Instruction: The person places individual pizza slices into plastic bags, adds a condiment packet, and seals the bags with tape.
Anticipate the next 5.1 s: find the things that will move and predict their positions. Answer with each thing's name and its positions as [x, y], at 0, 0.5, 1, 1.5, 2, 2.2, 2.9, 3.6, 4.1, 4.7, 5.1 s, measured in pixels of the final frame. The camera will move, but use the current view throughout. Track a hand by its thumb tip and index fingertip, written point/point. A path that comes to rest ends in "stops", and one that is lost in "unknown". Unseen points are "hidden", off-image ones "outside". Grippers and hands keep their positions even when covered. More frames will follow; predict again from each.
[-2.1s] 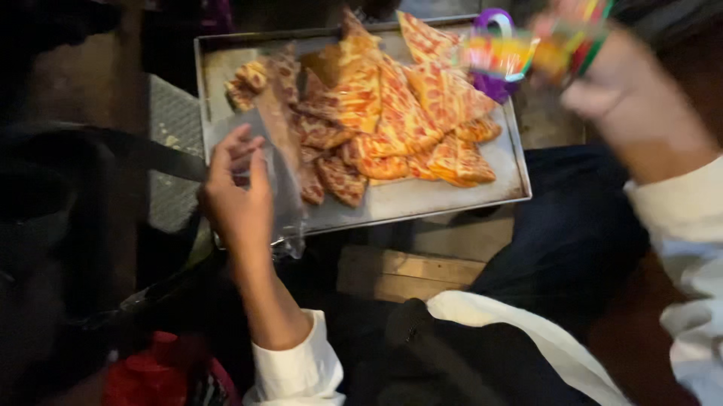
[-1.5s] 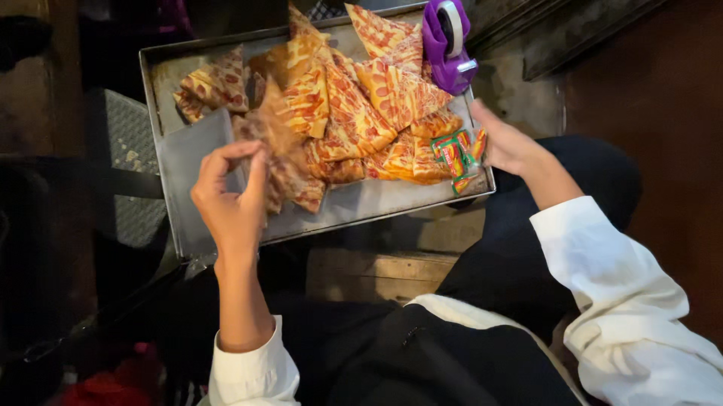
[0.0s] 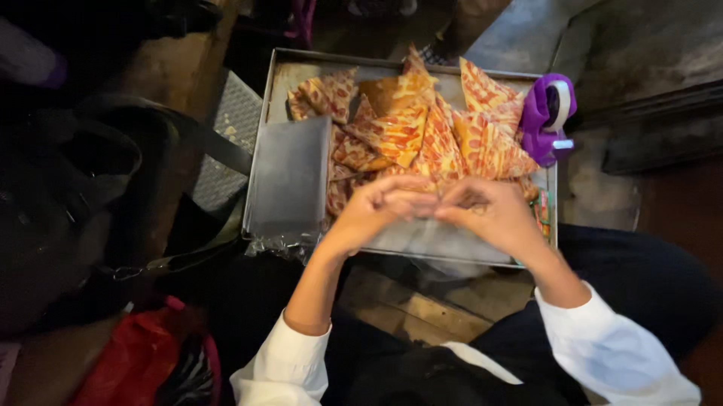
clear plastic bag: [432, 231] [448, 237] [446, 222] [479, 251] [483, 274] [485, 272] [516, 285] [374, 132] [403, 116] [426, 143] [445, 156]
triangular pizza slice: hidden hidden hidden hidden hidden hidden [480, 111] [477, 108] [482, 85] [643, 84] [552, 142]
left hand: [417, 210]/[431, 181] [447, 233]/[437, 233] [430, 228]/[427, 196] [457, 265]/[466, 239] [468, 292]/[489, 267] [479, 296]/[499, 256] [461, 297]/[482, 227] [348, 164]/[355, 137] [352, 156]/[367, 133] [377, 164]/[404, 141] [390, 177]/[409, 173]
right hand: [437, 221]/[441, 207] [462, 227]/[475, 194] [468, 213]/[475, 208] [461, 260]/[439, 260] [452, 284]/[436, 281] [441, 279]/[437, 259] [448, 295]/[424, 250] [515, 116]/[508, 134] [503, 87]/[506, 103] outside/[652, 70] [602, 103]/[569, 100]

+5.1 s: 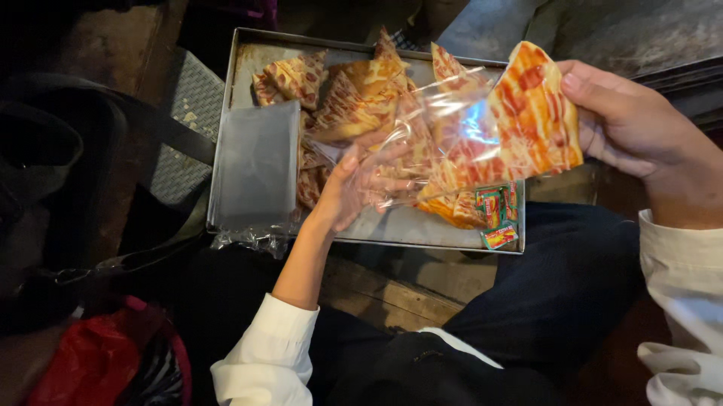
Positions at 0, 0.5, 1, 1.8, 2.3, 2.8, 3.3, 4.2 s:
clear plastic bag: [416, 141] [425, 150] [438, 181] [405, 165] [404, 160] [417, 169] [435, 168] [478, 219]
triangular pizza slice: [520, 126] [469, 156] [452, 183] [408, 168] [407, 162] [420, 175] [418, 177] [473, 232]
extra hot sauce packet: hidden hidden hidden hidden [531, 180] [496, 175] [454, 184] [489, 244]
left hand: [360, 163]/[380, 159] [371, 168]/[397, 148] [385, 178]/[420, 165] [343, 158]/[379, 142] [348, 161]/[388, 139] [372, 168]/[410, 153] [379, 173]/[415, 156] [455, 225]/[487, 200]
right hand: [567, 86]/[536, 84] [519, 135]/[496, 128] [501, 172]/[471, 155] [526, 150]/[520, 151] [533, 194]/[540, 194] [511, 162]/[491, 165] [464, 189]/[459, 173] [493, 209]/[484, 176]

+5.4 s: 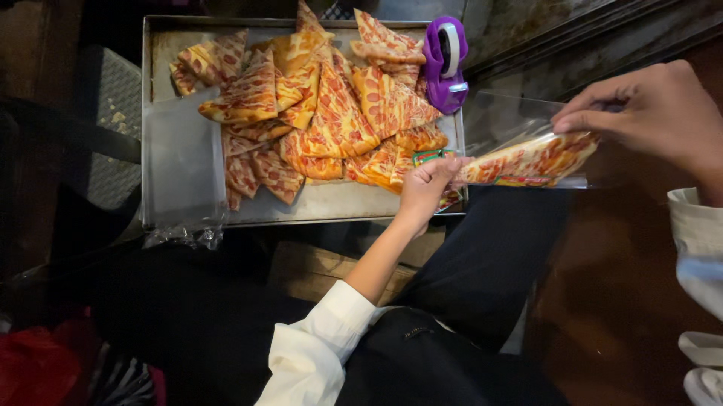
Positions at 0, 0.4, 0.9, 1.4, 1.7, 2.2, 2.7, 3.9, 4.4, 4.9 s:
clear plastic bag: [525, 144] [528, 138] [527, 167] [541, 182] [535, 183] [488, 124] [395, 144] [316, 138] [294, 136] [310, 154]
triangular pizza slice: [533, 160] [539, 160] [530, 167] [533, 176] [524, 178] [478, 136] [404, 154] [327, 142] [308, 131] [325, 148]
extra hot sauce packet: [522, 180] [528, 183] [526, 189] [525, 201] [511, 203] [451, 168] hidden hidden hidden hidden
left hand: [458, 167]/[471, 168] [460, 171]/[463, 153] [472, 192]/[472, 170] [466, 195]/[463, 190] [441, 192]/[439, 194] [432, 202]/[451, 192] [398, 186]/[364, 131] [325, 167]/[304, 151] [314, 159]/[271, 149] [339, 189]/[282, 159]
right hand: [561, 128]/[560, 124] [563, 120]/[565, 107] [566, 156]/[557, 137] [560, 157]/[560, 159] [543, 127]/[528, 133] [491, 121]/[465, 117] [397, 137]/[398, 124] [452, 109]/[457, 110] [392, 164]/[383, 176] [359, 179]/[352, 188]

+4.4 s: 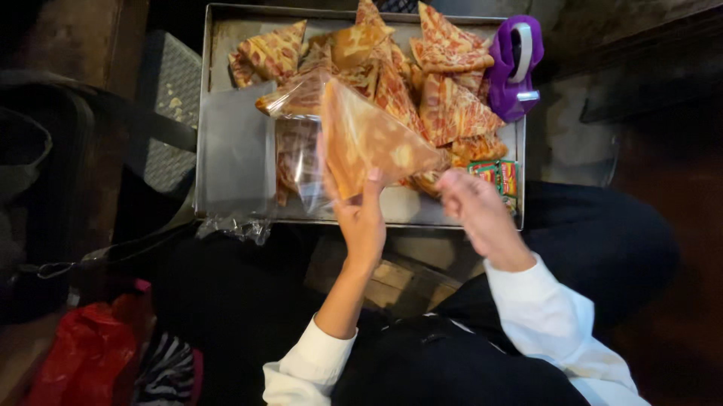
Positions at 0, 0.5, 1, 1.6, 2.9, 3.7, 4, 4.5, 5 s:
clear plastic bag: [356, 144] [370, 165] [365, 160] [460, 194] [396, 193] [407, 204] [411, 216] [423, 221] [433, 222]
triangular pizza slice: [371, 141] [386, 159] [384, 156] [460, 194] [402, 202] [409, 216] [408, 224] [421, 233] [428, 234]
left hand: [375, 171]/[330, 155] [401, 206]/[345, 171] [386, 196]/[323, 172] [423, 209]/[429, 186] [389, 202]/[388, 191] [398, 214]/[401, 197] [395, 224]/[402, 206] [413, 227]/[422, 202] [417, 243]/[420, 207]
right hand: [451, 177]/[440, 188] [415, 191]/[407, 200] [421, 197]/[421, 209] [477, 192]/[487, 176] [526, 112]/[529, 117] [528, 115]/[534, 119] [527, 117]/[525, 124] [451, 224]/[474, 208] [482, 176]/[522, 153]

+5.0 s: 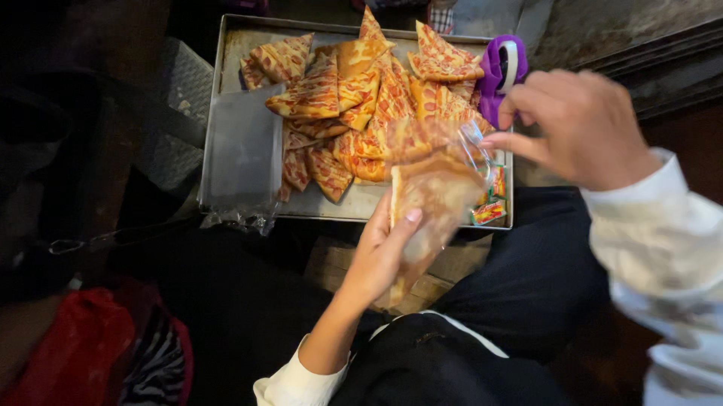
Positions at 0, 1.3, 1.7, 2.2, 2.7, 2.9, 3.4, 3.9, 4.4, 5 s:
clear plastic bag: [434, 201] [652, 206] [650, 193] [637, 195] [644, 204] [643, 208] [705, 174] [601, 219] [600, 217] [595, 208]
triangular pizza slice: [429, 212] [644, 209] [637, 206] [631, 207] [641, 205] [640, 210] [704, 176] [601, 219] [600, 217] [595, 208]
left hand: [420, 217]/[422, 188] [593, 199]/[593, 190] [598, 176]/[592, 172] [596, 183]/[606, 166] [615, 174]/[603, 171] [637, 198]/[613, 177] [698, 154]/[664, 166] [573, 241]/[548, 229] [567, 244]/[547, 232] [553, 238]/[530, 241]
right hand: [478, 159]/[513, 138] outside outside [703, 197]/[722, 191] [716, 196]/outside [712, 198]/[722, 188] outside [620, 267]/[634, 274] [622, 269]/[631, 275] [607, 265]/[622, 275]

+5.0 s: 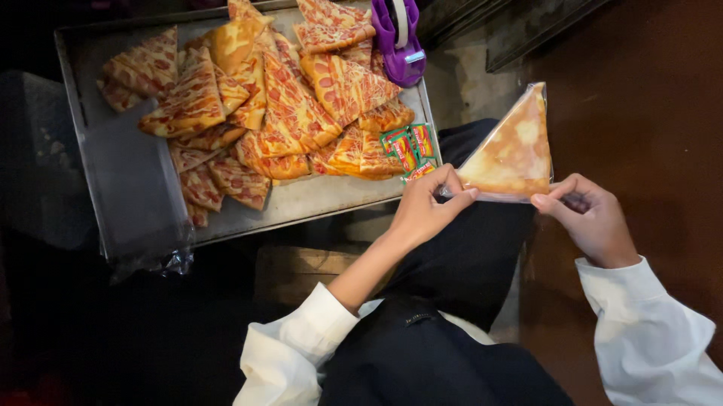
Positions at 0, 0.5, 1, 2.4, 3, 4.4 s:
clear plastic bag: [512, 153] [466, 163] [417, 185] [409, 256] [395, 281] [325, 221]
triangular pizza slice: [512, 153] [468, 165] [412, 189] [411, 268] [396, 287] [326, 225]
left hand: [476, 198]/[455, 207] [420, 159]/[421, 149] [414, 198]/[429, 180] [404, 242]/[425, 212] [397, 243]/[426, 223] [310, 186]/[324, 153]
right hand: [537, 206]/[552, 213] [470, 231]/[492, 222] [425, 212]/[419, 155] [412, 199]/[420, 208] [406, 229]/[403, 224] [415, 61]/[420, 64]

